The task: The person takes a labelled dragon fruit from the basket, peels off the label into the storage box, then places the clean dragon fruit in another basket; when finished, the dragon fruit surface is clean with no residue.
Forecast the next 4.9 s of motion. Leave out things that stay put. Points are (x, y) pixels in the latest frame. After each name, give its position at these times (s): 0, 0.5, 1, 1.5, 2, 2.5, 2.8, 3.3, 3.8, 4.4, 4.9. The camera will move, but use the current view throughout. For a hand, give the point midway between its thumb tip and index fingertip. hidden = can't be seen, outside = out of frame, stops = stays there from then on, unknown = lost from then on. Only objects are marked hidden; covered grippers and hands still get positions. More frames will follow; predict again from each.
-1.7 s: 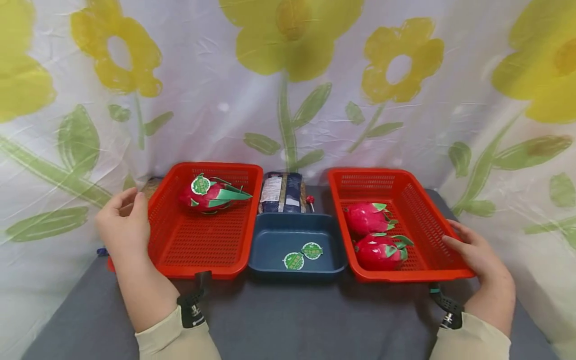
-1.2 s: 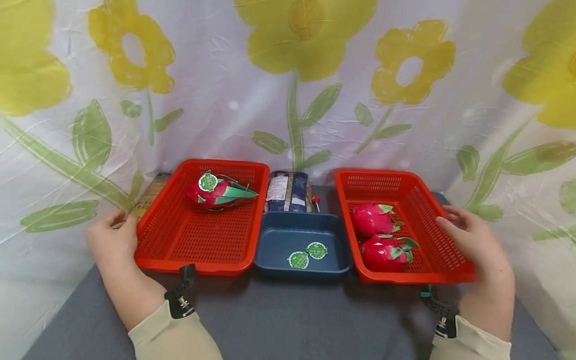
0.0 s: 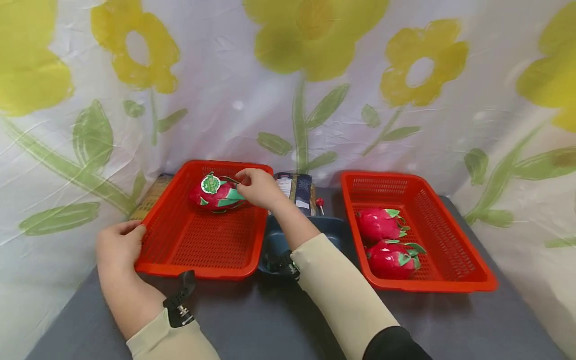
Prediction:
pink dragon fruit with long green leaves: (216, 194) (218, 195) (214, 200) (205, 218) (202, 207) (257, 204) (291, 258) (305, 317) (305, 305) stops
round green and white label: (211, 184) (216, 185) (210, 193) (198, 209) (195, 191) (256, 183) (292, 234) (304, 298) (307, 288) stops
left hand: (138, 223) (138, 224) (139, 223) (139, 224) (138, 224) (139, 224) (138, 224) (138, 224) (140, 201) (257, 222) (299, 295)
right hand: (232, 182) (225, 195) (226, 209) (221, 217) (225, 203) (287, 203) (323, 254) (329, 312) (326, 307) stops

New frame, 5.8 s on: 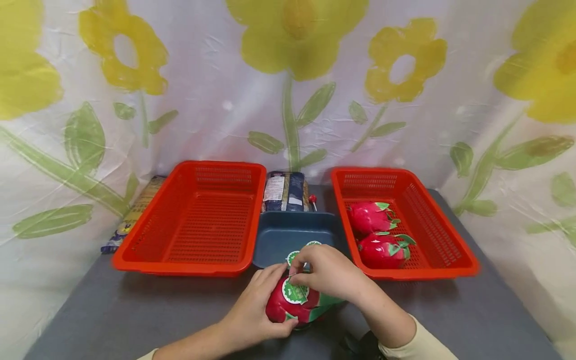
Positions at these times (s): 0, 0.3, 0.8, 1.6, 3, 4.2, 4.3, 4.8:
pink dragon fruit with long green leaves: (297, 301) (294, 299) (295, 297) (295, 296) (295, 296) (288, 288) (289, 280) (325, 174)
round green and white label: (295, 290) (291, 287) (287, 236) (295, 241) stops
left hand: (287, 291) (284, 290) (281, 290) (279, 290) (282, 292) (279, 278) (277, 270) (305, 172)
right hand: (285, 277) (284, 270) (285, 231) (294, 239) (363, 192) (440, 227) stops

